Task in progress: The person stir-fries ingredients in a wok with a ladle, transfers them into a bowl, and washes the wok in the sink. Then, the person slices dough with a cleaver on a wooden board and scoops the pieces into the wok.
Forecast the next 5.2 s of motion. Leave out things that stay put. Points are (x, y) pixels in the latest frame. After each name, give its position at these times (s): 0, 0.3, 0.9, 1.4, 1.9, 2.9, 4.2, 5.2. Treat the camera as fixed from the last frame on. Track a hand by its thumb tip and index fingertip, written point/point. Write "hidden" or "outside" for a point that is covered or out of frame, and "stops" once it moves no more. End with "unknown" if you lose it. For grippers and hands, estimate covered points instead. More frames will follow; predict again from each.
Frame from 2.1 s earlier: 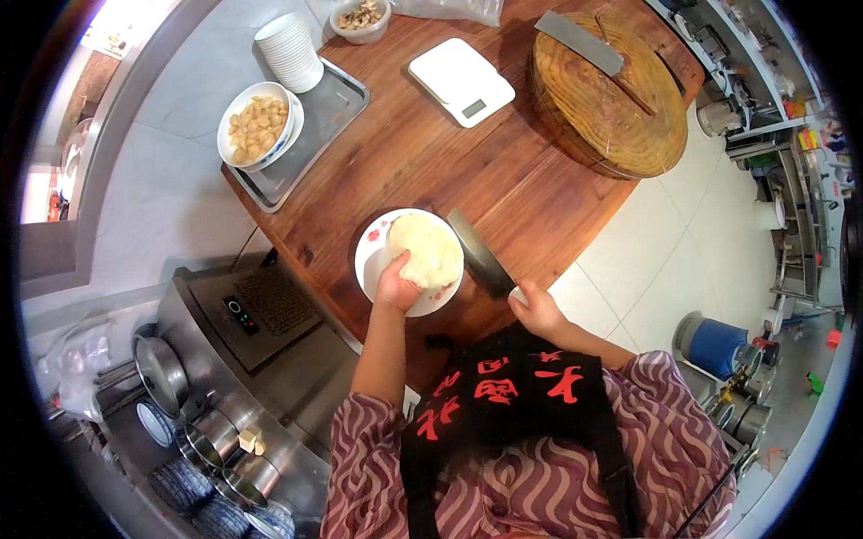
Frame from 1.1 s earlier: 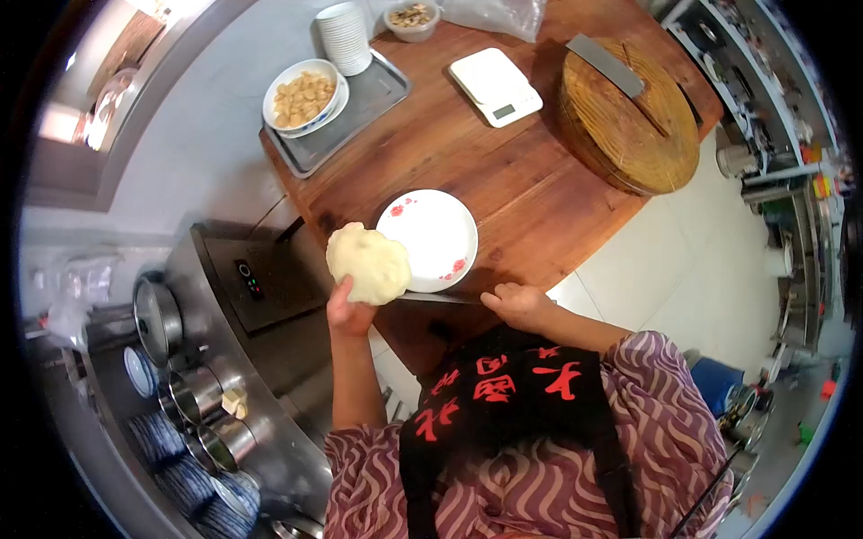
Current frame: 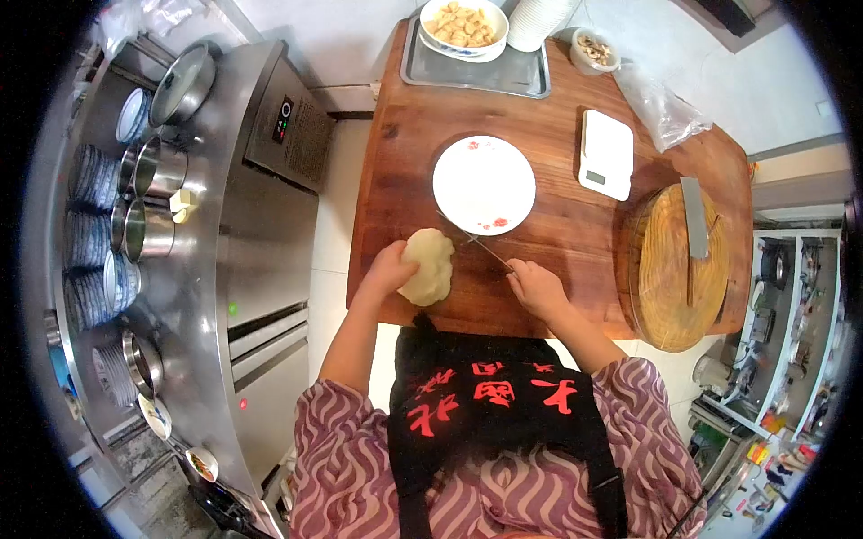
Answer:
steel cleaver with silver handle: (483, 247) (482, 242) (563, 254) (477, 248) (452, 233) (425, 241) (421, 256) (418, 268)
left hand: (416, 268)/(410, 245) (425, 271)/(416, 239) (486, 201)/(480, 202) (432, 296)/(428, 263) (433, 266)/(430, 243) (428, 266)/(426, 252) (423, 285)/(420, 272) (421, 301)/(419, 284)
right hand: (514, 276)/(514, 264) (517, 276)/(517, 266) (572, 305)/(571, 305) (509, 283)/(510, 275) (489, 260)/(487, 251) (474, 252)/(470, 247) (471, 272)/(467, 266) (469, 281)/(464, 274)

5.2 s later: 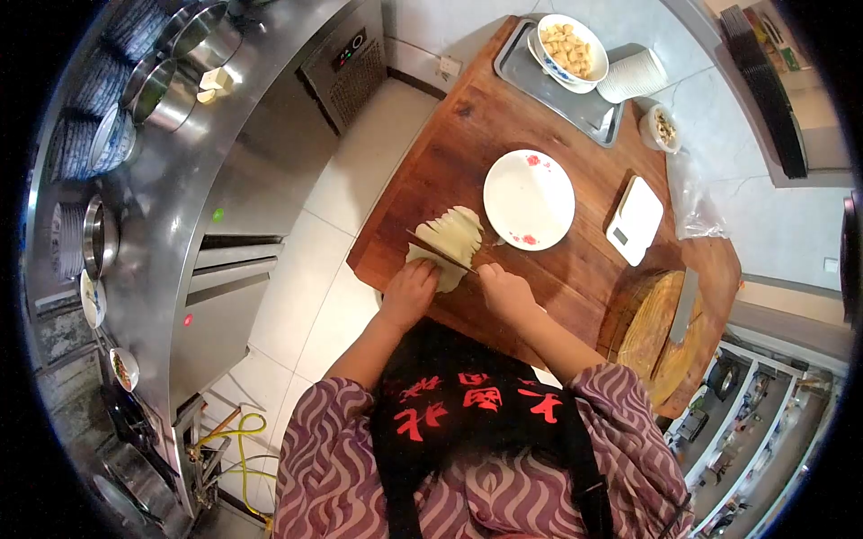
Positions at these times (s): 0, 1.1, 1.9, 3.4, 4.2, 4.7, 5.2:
steel cleaver with silver handle: (442, 252) (428, 277) (446, 277) (541, 321) (488, 322) (487, 325) (481, 318)
white plate with red flowers: (529, 199) (529, 199) (529, 199) (529, 199) (540, 205) (558, 213) (558, 213)
pale flat dough: (446, 245) (443, 250) (445, 252) (461, 265) (452, 253) (454, 261) (452, 261)
left hand: (432, 284)/(437, 267) (422, 298)/(425, 285) (419, 315)/(425, 301) (475, 270)/(501, 266) (500, 195)/(489, 195) (466, 248)/(492, 241) (451, 238)/(485, 249)
right hand: (487, 283)/(485, 275) (470, 304)/(469, 295) (476, 308)/(474, 294) (510, 348)/(514, 352) (453, 347)/(459, 352) (454, 350)/(458, 354) (447, 344)/(452, 348)

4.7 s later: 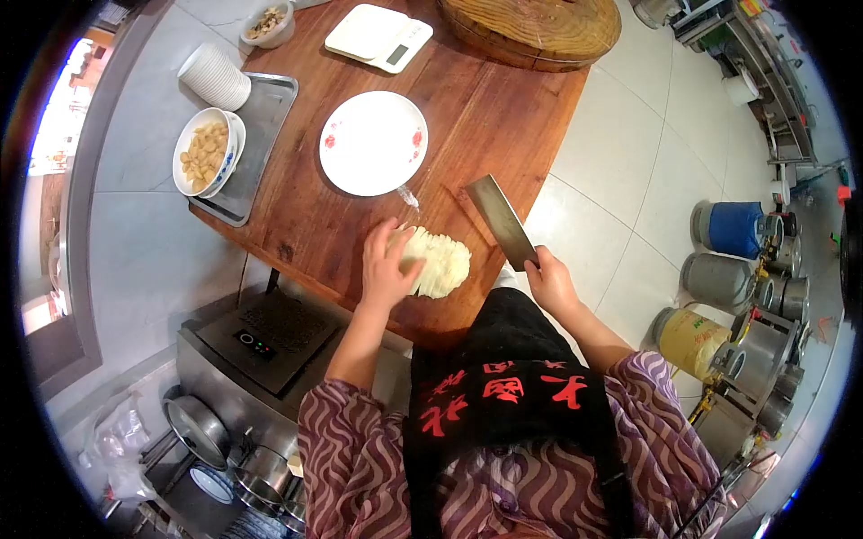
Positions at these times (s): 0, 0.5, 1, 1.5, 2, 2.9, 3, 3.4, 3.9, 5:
steel cleaver with silver handle: (503, 224) (495, 233) (493, 234) (473, 244) (470, 260) (453, 270) (451, 287) (449, 287) (434, 299) (495, 249)
pale flat dough: (434, 261) (435, 263) (444, 269) (451, 262) (453, 260) (445, 264) (444, 264) (441, 267) (438, 269) (448, 258)
portion of cut pale dough: hidden hidden (395, 215) (377, 222) stops
left hand: (417, 257)/(408, 231) (410, 269)/(418, 235) (397, 230)/(390, 203) (449, 272)/(437, 255) (449, 274)/(438, 262) (440, 291)/(427, 282) (438, 293)/(425, 285) (434, 301)/(422, 293) (427, 309)/(416, 302) (461, 276)/(434, 252)
right hand: (528, 264)/(533, 258) (522, 273)/(526, 265) (521, 272)/(527, 266) (520, 276)/(517, 265) (518, 290)/(513, 280) (502, 297)/(498, 288) (499, 305)/(495, 296) (494, 307)/(490, 298) (488, 315)/(482, 306) (516, 274)/(518, 278)

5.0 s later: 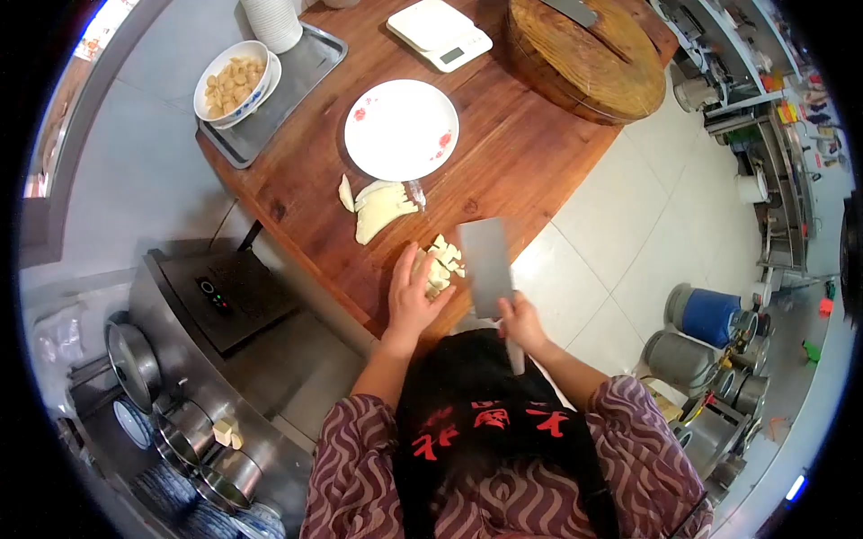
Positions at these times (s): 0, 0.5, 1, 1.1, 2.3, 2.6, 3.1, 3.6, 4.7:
steel cleaver with silver handle: (487, 269) (416, 284) (399, 520) outside outside (450, 485) (511, 280) (508, 233) (446, 200)
pale flat dough: (441, 264) (400, 280) (382, 530) outside hidden hidden hidden hidden hidden
portion of cut pale dough: (379, 209) (379, 209) (379, 209) (379, 209) (379, 209) (379, 209) (379, 209) (396, 206) (410, 225)
left hand: (449, 285)/(431, 254) (420, 302)/(388, 289) outside outside outside outside (355, 280)/(335, 265) (405, 225)/(385, 197) (396, 226)/(387, 209)
right hand: (501, 299)/(501, 304) (447, 322)/(444, 321) (427, 514)/(428, 510) (442, 535)/(443, 531) outside (485, 481)/(477, 470) (531, 314)/(530, 306) (526, 273)/(527, 271) (500, 225)/(497, 218)

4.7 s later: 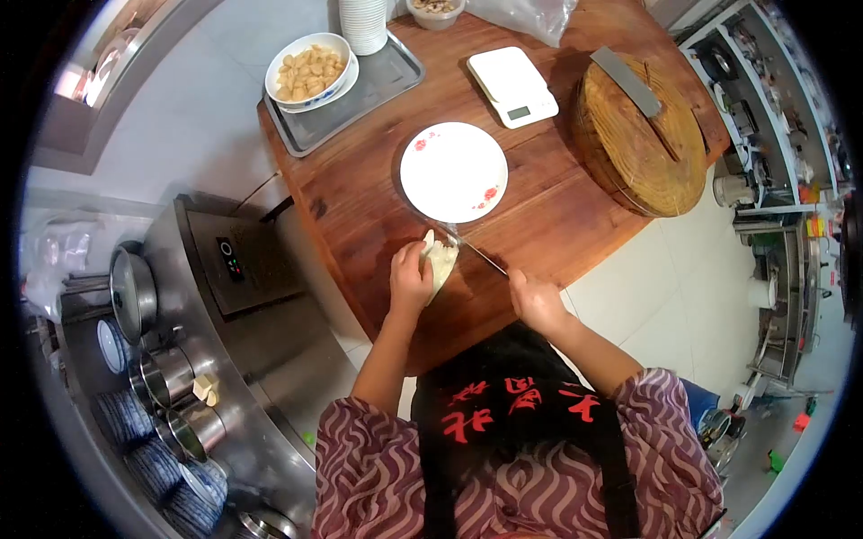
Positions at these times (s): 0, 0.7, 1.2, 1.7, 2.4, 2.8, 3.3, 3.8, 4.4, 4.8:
steel cleaver with silver handle: (477, 252) (449, 252) (444, 257) (430, 272) (431, 271) (429, 280) (420, 296) (416, 298) (429, 285) (455, 304)
portion of cut pale dough: (438, 263) (437, 262) (433, 263) (424, 268) (418, 270) (414, 275) (413, 283) (413, 283) (413, 283) (426, 272)
left hand: (426, 261)/(423, 243) (430, 262)/(423, 253) (423, 266)/(415, 257) (419, 273)/(412, 267) (416, 286)/(410, 277) (412, 292)/(408, 284) (407, 301)/(405, 297) (403, 316)/(402, 309) (375, 298)/(388, 284) (360, 261)/(393, 248)
right hand: (517, 288)/(516, 281) (492, 282)/(491, 277) (489, 287)/(489, 283) (478, 298)/(478, 292) (476, 303)/(478, 297) (472, 309)/(474, 303) (461, 320)/(464, 314) (456, 326)/(461, 322) (457, 317)/(462, 312) (480, 332)/(481, 340)

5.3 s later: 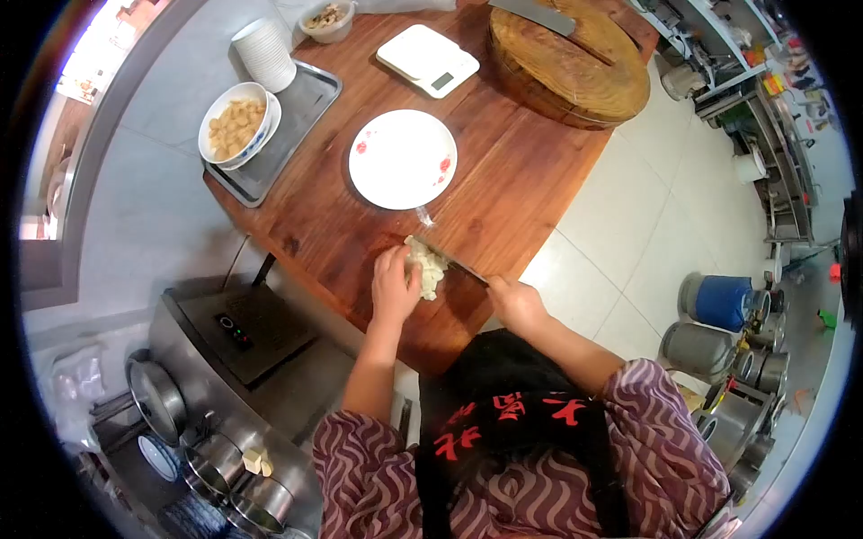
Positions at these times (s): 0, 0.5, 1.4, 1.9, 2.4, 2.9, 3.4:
steel cleaver with silver handle: (452, 261) (445, 281) (443, 487) outside outside outside (489, 373)
portion of cut pale dough: (426, 267) (411, 263) outside outside hidden hidden hidden
left hand: (419, 266)/(407, 248) (442, 275)/(418, 252) (440, 513)/(417, 525) outside outside outside (377, 538)/(374, 534)
right hand: (495, 292)/(493, 281) (462, 311)/(471, 308) (477, 487)/(478, 483) outside outside outside (522, 386)/(517, 377)

